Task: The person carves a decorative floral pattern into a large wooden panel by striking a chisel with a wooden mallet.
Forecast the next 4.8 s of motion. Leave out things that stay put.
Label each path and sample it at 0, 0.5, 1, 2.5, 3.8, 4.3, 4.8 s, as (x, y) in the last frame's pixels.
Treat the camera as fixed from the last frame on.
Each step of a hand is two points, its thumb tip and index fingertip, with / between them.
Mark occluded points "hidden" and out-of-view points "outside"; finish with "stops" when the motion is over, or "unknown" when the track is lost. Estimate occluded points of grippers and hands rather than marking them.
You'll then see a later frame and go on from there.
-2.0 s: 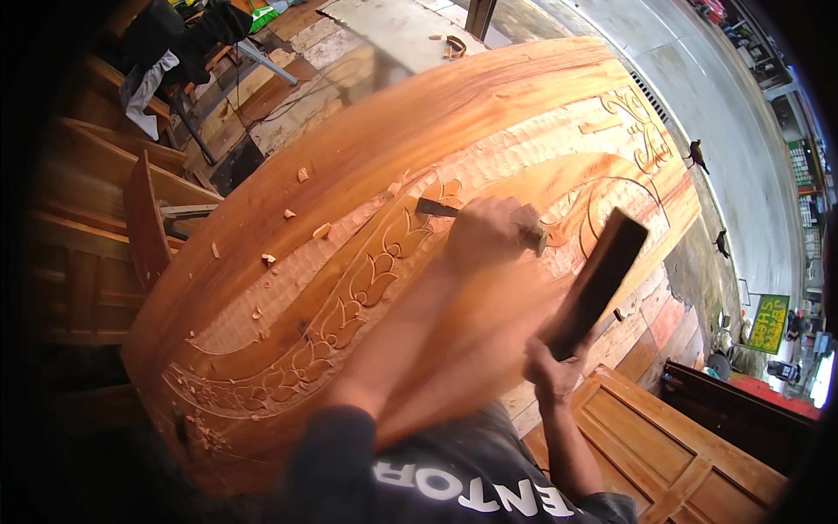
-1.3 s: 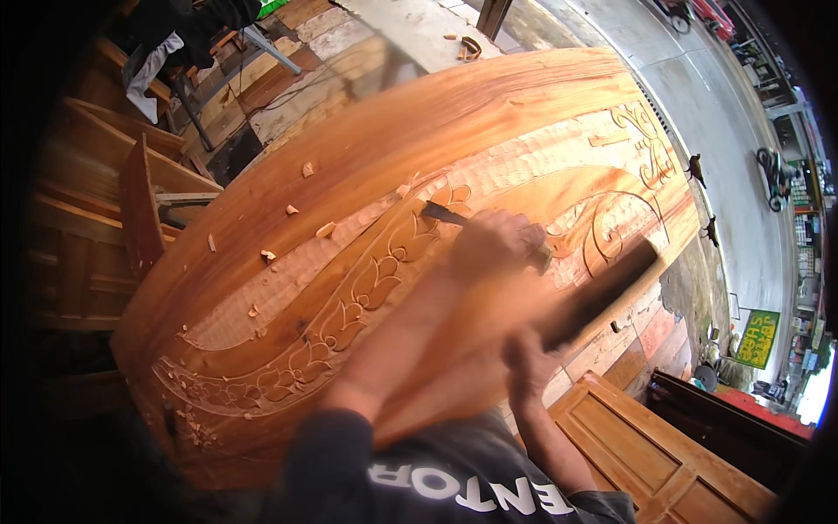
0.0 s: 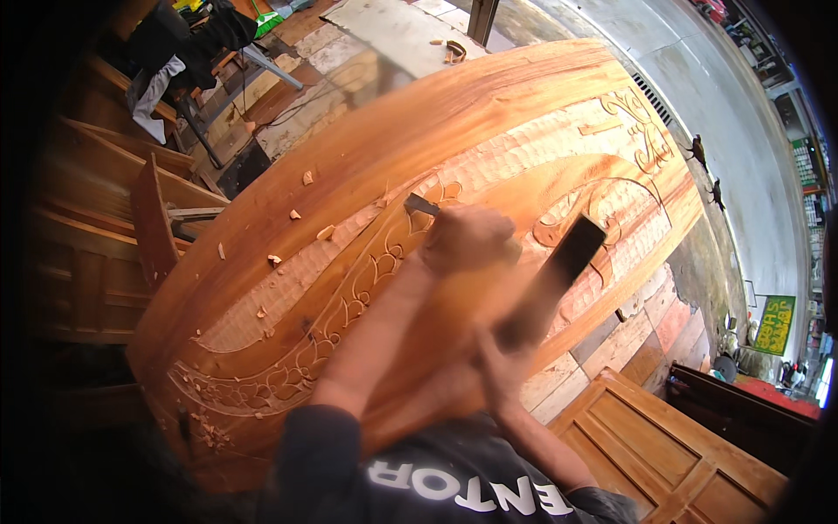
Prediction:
wood-handled steel chisel: (458, 224) (464, 236) (465, 228) (454, 238) (370, 360) (359, 349) (391, 375)
dark wooden block mallet: (553, 280) (605, 309) (601, 301) (572, 286) (620, 240) (607, 227) (606, 233)
left hand: (512, 237)/(494, 240) (511, 243)/(507, 245) (520, 244)/(511, 241) (510, 255)/(502, 252) (393, 367)/(354, 323) (387, 356)/(338, 321) (421, 364)/(365, 350)
right hand: (477, 329)/(548, 290) (539, 355)/(584, 323) (514, 331)/(575, 308) (498, 336)/(543, 308) (575, 277)/(610, 245) (571, 274)/(596, 234) (577, 284)/(584, 260)

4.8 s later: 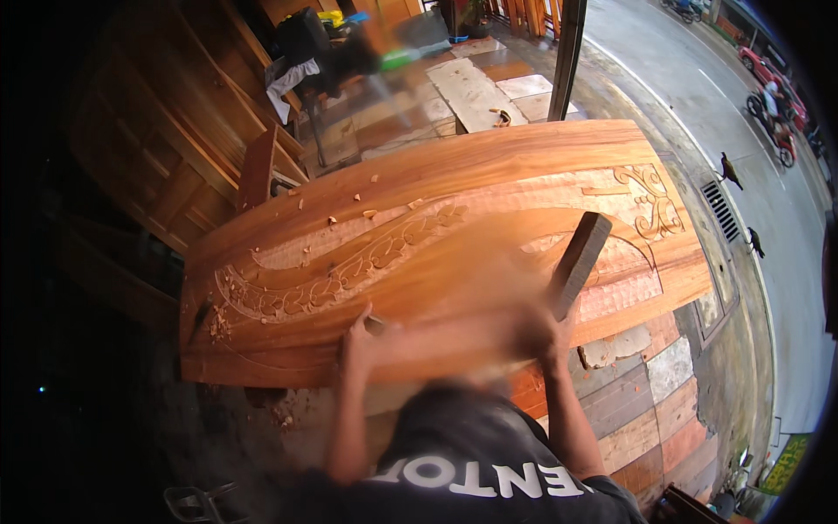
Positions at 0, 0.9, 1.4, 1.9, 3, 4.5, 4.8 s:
wood-handled steel chisel: (372, 325) (435, 166) (445, 166) (445, 173) (435, 170) (444, 172) (443, 172)
dark wooden block mallet: (576, 269) (576, 173) (455, 116) (443, 115) (472, 95) (497, 95) (490, 95)
left hand: (396, 324)/(364, 301) (429, 125)/(432, 136) (452, 129)/(447, 134) (449, 135)/(444, 139) (434, 130)/(435, 140) (453, 136)/(452, 142) (456, 137)/(458, 141)
right hand: (539, 304)/(555, 290) (546, 216)/(569, 194) (489, 126)/(471, 100) (479, 124)/(454, 103) (472, 118)/(456, 92) (490, 121)/(487, 91) (493, 123)/(486, 86)

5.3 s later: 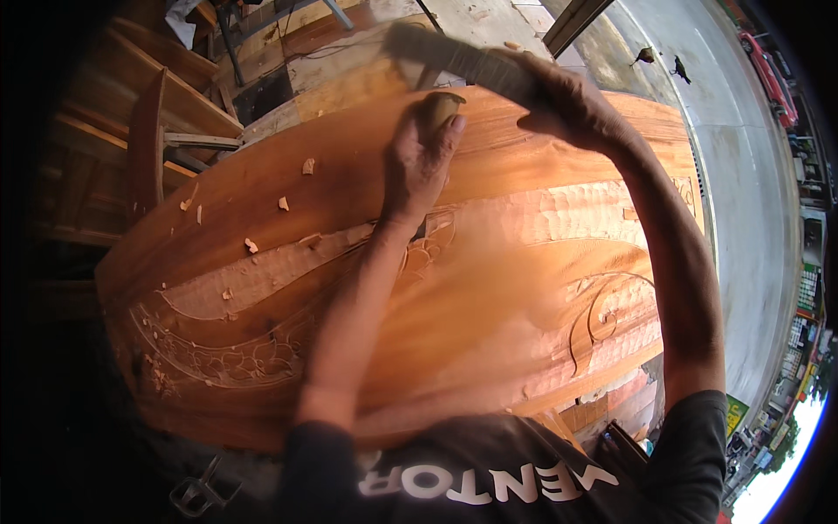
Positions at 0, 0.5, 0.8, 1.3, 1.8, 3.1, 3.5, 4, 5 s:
wood-handled steel chisel: (428, 168) (426, 171) (436, 175) (394, 178) (403, 181) (457, 284) (445, 285) (441, 304) (439, 298)
dark wooden block mallet: (471, 65) (461, 90) (473, 90) (506, 37) (397, 79) (620, 339) (556, 350) (574, 391) (580, 414)
left hand: (459, 117)/(452, 115) (460, 116)/(454, 118) (462, 130)/(457, 125) (375, 102)/(389, 103) (395, 112)/(399, 116) (508, 313)/(501, 305) (501, 325)/(484, 313) (505, 344)/(499, 320) (484, 334)/(478, 323)
right hand: (519, 110)/(499, 46) (517, 127)/(490, 68) (519, 142)/(506, 70) (484, 70)/outside (457, 100)/(405, 54) (540, 384)/(556, 362) (483, 384)/(508, 375) (490, 411)/(514, 397) (501, 431)/(557, 419)

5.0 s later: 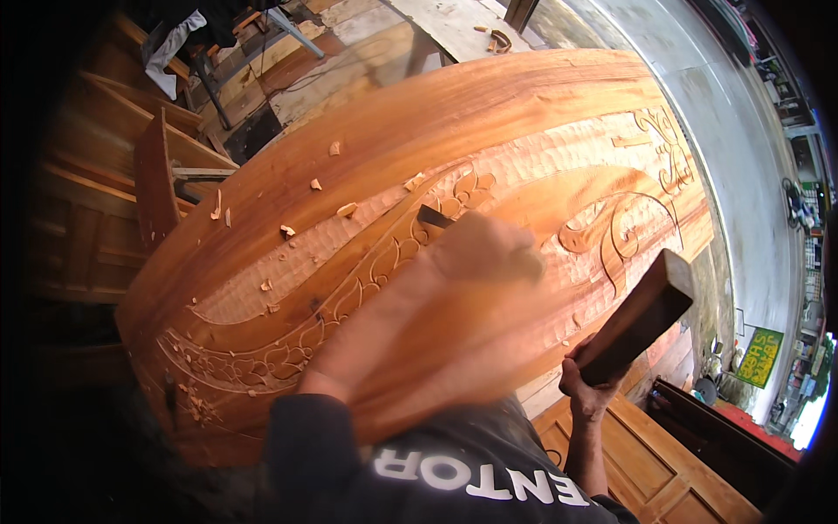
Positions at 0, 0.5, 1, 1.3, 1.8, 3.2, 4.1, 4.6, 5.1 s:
wood-handled steel chisel: (477, 240) (477, 236) (466, 243) (472, 257) (472, 246) (457, 264) (439, 265) (458, 258) (455, 257)
dark wooden block mallet: (634, 321) (597, 284) (536, 290) (573, 300) (570, 287) (591, 356) (552, 335) (609, 380) (546, 314)
left hand: (524, 263)/(517, 252) (524, 262)/(513, 249) (508, 272)/(490, 261) (521, 272)/(511, 264) (512, 261)/(505, 250) (501, 292)/(488, 279) (488, 301)/(472, 287) (505, 290)/(490, 276) (492, 283)/(482, 272)
right hand: (565, 362)/(614, 333) (535, 331)/(584, 297) (487, 341)/(551, 300) (512, 355)/(578, 311) (524, 335)/(578, 301) (491, 361)/(559, 339) (470, 372)/(546, 349) (507, 376)/(544, 358) (475, 354)/(546, 330)

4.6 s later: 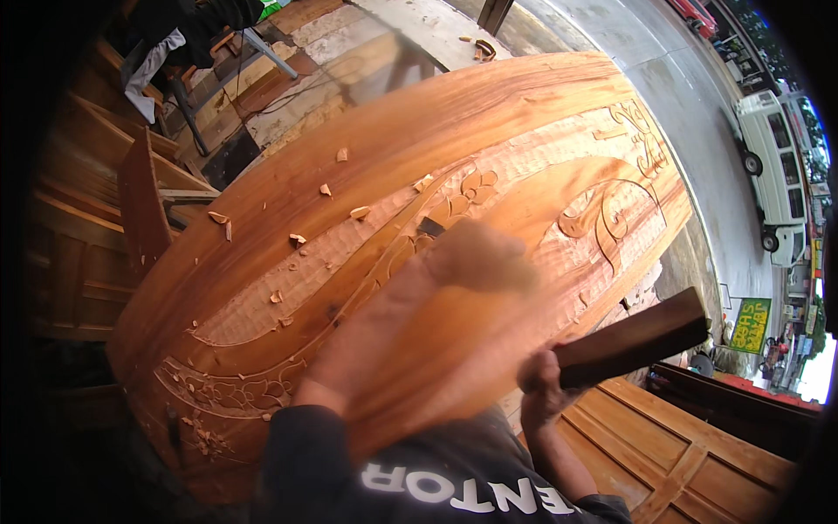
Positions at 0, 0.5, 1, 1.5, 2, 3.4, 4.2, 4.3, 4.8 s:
wood-handled steel chisel: (471, 250) (468, 250) (437, 290) (370, 342) (377, 242) (392, 175) (408, 157) (403, 159) (410, 153)
dark wooden block mallet: (626, 345) (557, 296) (555, 284) (603, 243) (612, 218) (340, 82) (381, 82) (362, 56) (385, 75)
left hand: (519, 276)/(504, 264) (505, 271)/(495, 262) (476, 299)/(466, 288) (392, 338)/(361, 328) (315, 192)/(324, 184) (349, 119)/(356, 126) (388, 97)/(396, 116) (392, 95)/(400, 110) (392, 94)/(393, 106)
right hand: (530, 359)/(561, 336) (494, 344)/(559, 311) (503, 334)/(567, 295) (572, 289)/(590, 257) (586, 281)/(589, 245) (412, 84)/(354, 52) (434, 86)/(386, 54) (435, 73)/(396, 36) (448, 74)/(400, 47)

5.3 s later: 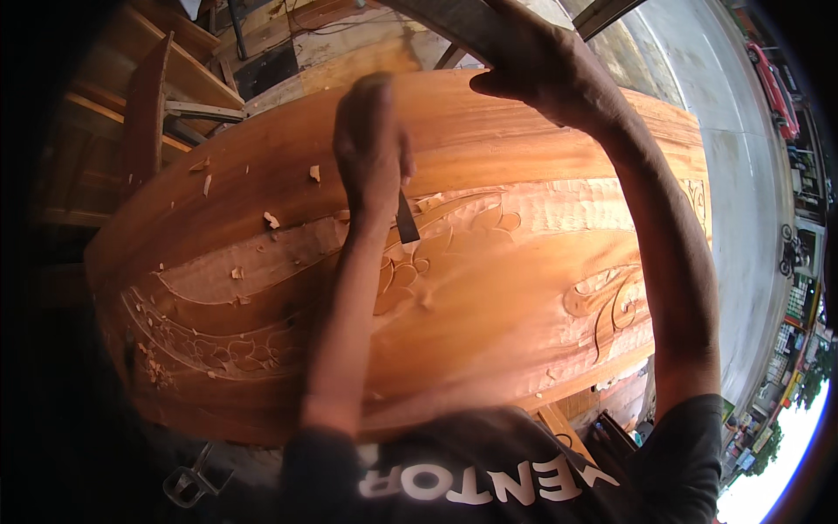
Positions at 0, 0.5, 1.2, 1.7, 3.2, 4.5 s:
wood-handled steel chisel: (395, 178) (419, 169) (401, 175) (405, 176) (398, 190) (366, 178)
dark wooden block mallet: (458, 21) (456, 60) (553, 45) (473, 32) (481, 39) (392, 85)
left hand: (380, 87)/(394, 88) (443, 100)/(445, 105) (419, 96)/(418, 102) (420, 107)/(418, 112) (396, 113)/(410, 113) (325, 138)/(380, 125)
right hand: (492, 80)/outside (521, 117)/(502, 42) (528, 48)/outside (495, 96)/(460, 40) (485, 83)/(485, 17) (473, 123)/(424, 53)

